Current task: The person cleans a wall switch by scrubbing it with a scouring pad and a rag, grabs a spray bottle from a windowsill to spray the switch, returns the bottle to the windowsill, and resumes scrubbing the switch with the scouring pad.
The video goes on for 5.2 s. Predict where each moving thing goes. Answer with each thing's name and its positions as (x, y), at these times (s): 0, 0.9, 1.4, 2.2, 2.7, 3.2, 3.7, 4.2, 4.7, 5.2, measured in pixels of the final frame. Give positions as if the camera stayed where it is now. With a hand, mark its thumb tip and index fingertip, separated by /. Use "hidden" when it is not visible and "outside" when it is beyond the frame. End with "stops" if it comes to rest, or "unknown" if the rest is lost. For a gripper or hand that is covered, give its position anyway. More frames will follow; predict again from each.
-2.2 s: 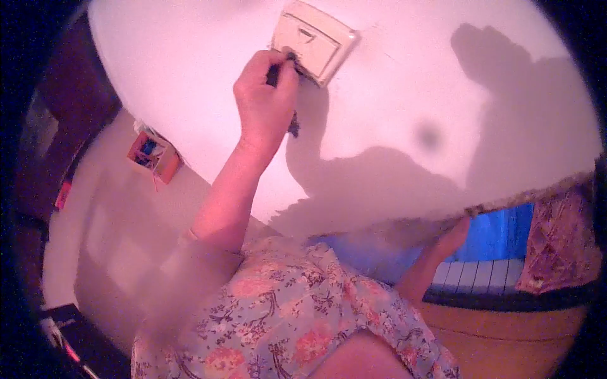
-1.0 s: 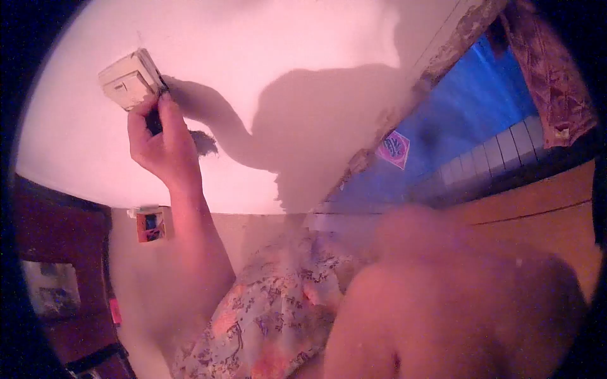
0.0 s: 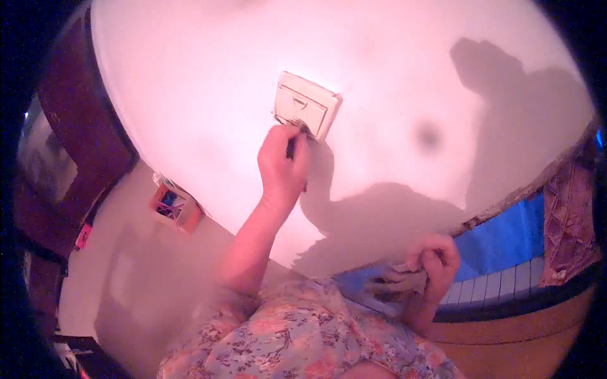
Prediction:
steel wool scouring pad: (294, 144) (280, 164) (285, 153) (299, 182) (297, 178) (292, 169) (281, 169) (298, 184) (288, 185) (281, 194)
gray-brown rag: (398, 282) (423, 268) (428, 264) (422, 262) (423, 264) (422, 261) (423, 271) (421, 267) (416, 275) (415, 285)
left hand: (301, 137)/(299, 135) (278, 134)/(275, 132) (286, 137)/(284, 139) (295, 136)/(294, 141) (296, 135)/(294, 141) (290, 129)/(289, 134) (274, 130)/(274, 135) (289, 137)/(288, 142) (277, 149)/(279, 152) (268, 153)/(269, 159)
right hand: (427, 252)/(424, 247) (460, 243)/(460, 240) (468, 246)/(466, 246) (458, 240)/(458, 238) (459, 242)/(459, 241) (458, 239)/(460, 236) (463, 248)/(464, 247) (462, 247)/(463, 246) (455, 258)/(455, 257) (454, 271)/(453, 270)

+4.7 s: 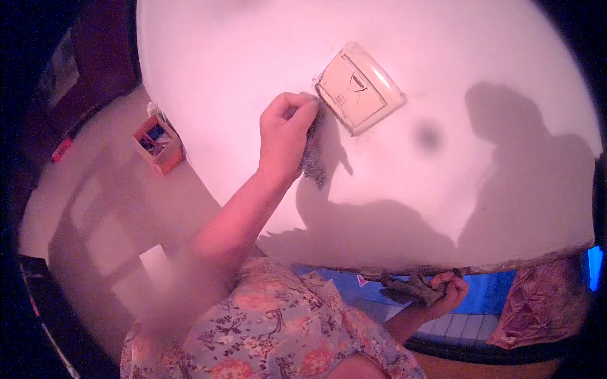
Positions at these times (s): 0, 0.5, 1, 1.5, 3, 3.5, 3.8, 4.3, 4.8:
steel wool scouring pad: (314, 152) (305, 159) (304, 171) (304, 135) (363, 212) (333, 240) (305, 241) (299, 260) (277, 283)
gray-brown rag: (412, 289) (407, 298) (406, 299) (413, 290) (410, 275) (353, 287) (312, 277) (287, 276) (263, 296)
left hand: (315, 104)/(315, 109) (306, 105)/(304, 112) (305, 109)/(303, 116) (307, 84)/(305, 89) (386, 170)/(386, 180) (356, 210)/(351, 218) (327, 231)/(326, 232) (317, 265)/(320, 266) (300, 296)/(297, 296)
right hand: (456, 282)/(455, 282) (450, 295)/(449, 294) (454, 299)/(450, 295) (461, 287)/(458, 282) (438, 261)/(439, 259) (375, 265)/(374, 261) (331, 257)/(334, 250) (313, 265)/(320, 267) (293, 301)/(297, 303)

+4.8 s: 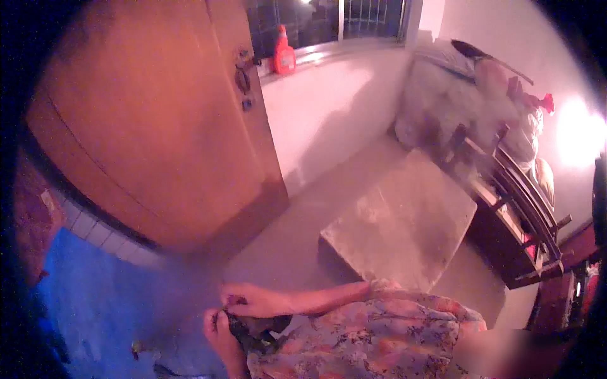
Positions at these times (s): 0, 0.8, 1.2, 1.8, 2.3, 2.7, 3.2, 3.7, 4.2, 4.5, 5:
steel wool scouring pad: (245, 338) (243, 271) (232, 233) (201, 194) hidden hidden hidden hidden (365, 323) (371, 378) outside
gray-brown rag: (266, 325) (254, 251) (243, 211) (211, 181) (225, 159) (239, 145) (263, 158) (338, 269) (369, 348) outside outside
red-orange spray bottle: (284, 54) (284, 54) (284, 54) (284, 54) (283, 50) (289, 49) (303, 87) (416, 368) outside outside hidden
left hand: (220, 315)/(224, 315) (250, 244)/(248, 226) (238, 208)/(241, 201) (209, 177)/(211, 174) (223, 156)/(225, 156) (239, 141)/(241, 143) (258, 155)/(267, 158) (332, 255)/(344, 259) (371, 344)/(375, 353) outside outside
right hand: (230, 312)/(226, 306) (234, 212)/(233, 208) (283, 126)/(284, 122) (280, 64)/(287, 61) (279, 40)/(290, 31) (290, 42)/(294, 37) (307, 89)/(325, 78) (430, 356)/(448, 371) unknown

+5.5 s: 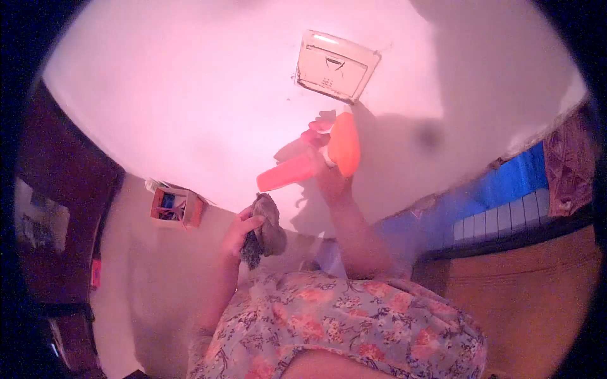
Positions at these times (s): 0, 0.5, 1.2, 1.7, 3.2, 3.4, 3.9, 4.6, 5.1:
steel wool scouring pad: (250, 249) (253, 250) (251, 256) (247, 256) (249, 258) (251, 258) (253, 256) (252, 261) (249, 255)
gray-brown rag: (269, 226) (274, 228) (268, 233) (269, 235) (272, 239) (274, 238) (274, 237) (271, 241) (272, 225)
red-orange spray bottle: (313, 161) (330, 149) (317, 147) (320, 139) (348, 152) (351, 151) (320, 140) (318, 148) (348, 169)
left hand: (262, 220)/(269, 210) (270, 223)/(274, 213) (263, 230)/(268, 221) (263, 233)/(267, 224) (266, 235)/(270, 227) (268, 236)/(273, 226) (268, 234)/(273, 227) (266, 238)/(271, 230) (267, 220)/(272, 204)
right hand: (304, 151)/(324, 120) (327, 133)/(342, 114) (303, 140)/(321, 111) (301, 136)/(316, 113) (333, 143)/(352, 124) (334, 142)/(355, 123) (300, 135)/(316, 112) (299, 141)/(314, 117) (334, 158)/(347, 138)

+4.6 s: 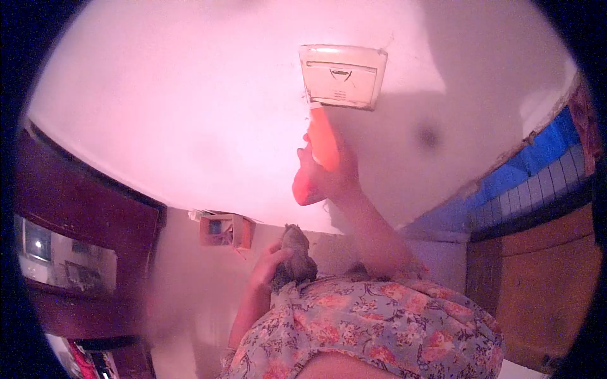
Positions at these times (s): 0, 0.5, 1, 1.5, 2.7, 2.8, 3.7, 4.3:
steel wool scouring pad: (281, 275) (275, 270) (288, 210) (308, 202) (375, 188) (362, 194) (411, 240) (499, 321)
gray-brown rag: (298, 253) (293, 239) (301, 165) (338, 172) (379, 129) (383, 139) (432, 245) (505, 325)
red-orange spray bottle: (316, 159) (347, 177) (367, 218) (392, 211) (422, 221) (413, 217) (474, 269) outside
left hand: (291, 251)/(297, 243) (287, 235)/(292, 218) (295, 156)/(297, 146) (333, 152)/(335, 143) (377, 120)/(374, 109) (378, 134)/(377, 124) (443, 222)/(444, 226) (523, 311)/(516, 311)
right hand: (300, 154)/(310, 128) (334, 167)/(344, 143) (363, 217)/(362, 191) (382, 208)/(378, 188) (412, 229)/(403, 190) (408, 223)/(400, 186) (471, 267)/(483, 251) (523, 376)/(530, 374)

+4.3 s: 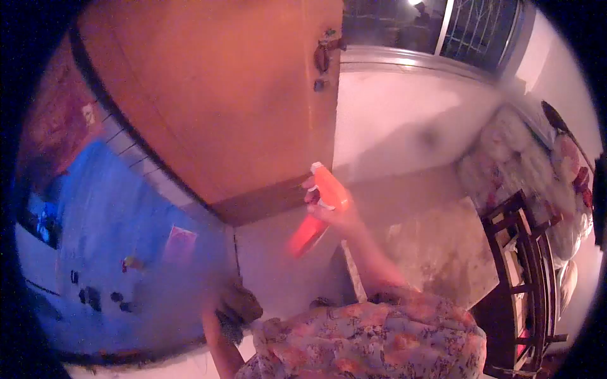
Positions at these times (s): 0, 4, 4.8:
gray-brown rag: (238, 303) hidden (203, 315)
red-orange spray bottle: (319, 210) (325, 41) hidden

